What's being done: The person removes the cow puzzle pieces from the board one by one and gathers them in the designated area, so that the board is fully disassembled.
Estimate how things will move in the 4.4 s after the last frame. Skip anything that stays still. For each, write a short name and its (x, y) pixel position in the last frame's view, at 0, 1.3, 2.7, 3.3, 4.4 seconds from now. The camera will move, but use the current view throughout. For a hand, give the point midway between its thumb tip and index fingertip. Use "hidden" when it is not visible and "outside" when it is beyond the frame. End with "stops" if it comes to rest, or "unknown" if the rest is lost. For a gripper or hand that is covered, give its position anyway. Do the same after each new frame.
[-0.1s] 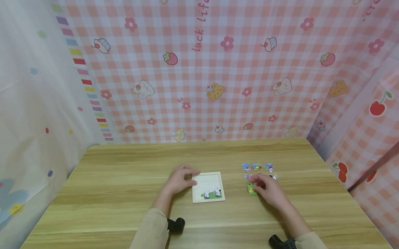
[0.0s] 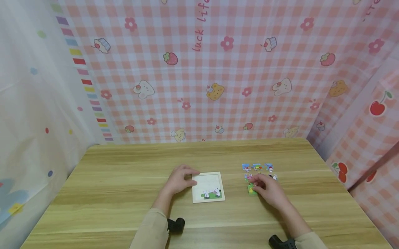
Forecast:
right hand: (248, 182) (224, 188) (204, 191) stops

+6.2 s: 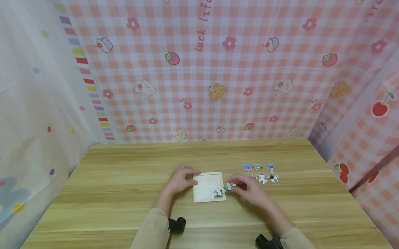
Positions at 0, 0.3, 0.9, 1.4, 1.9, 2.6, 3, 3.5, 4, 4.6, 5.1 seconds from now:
puzzle piece with cow's front legs on grass: (229, 187) (245, 188) (265, 189) stops
right hand: (227, 183) (242, 183) (262, 184) (262, 185) (262, 185) (261, 186) (262, 186) (253, 184) (226, 189) (214, 190) (213, 192)

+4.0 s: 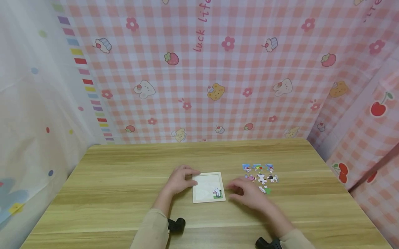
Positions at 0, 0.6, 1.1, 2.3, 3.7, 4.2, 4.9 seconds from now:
corner puzzle piece with cow's hind legs: (218, 194) (217, 194) (218, 194) (217, 193) (244, 185) (263, 184) (278, 188)
right hand: (225, 189) (213, 190) (213, 192) (213, 190) (240, 180) (258, 180) (273, 182)

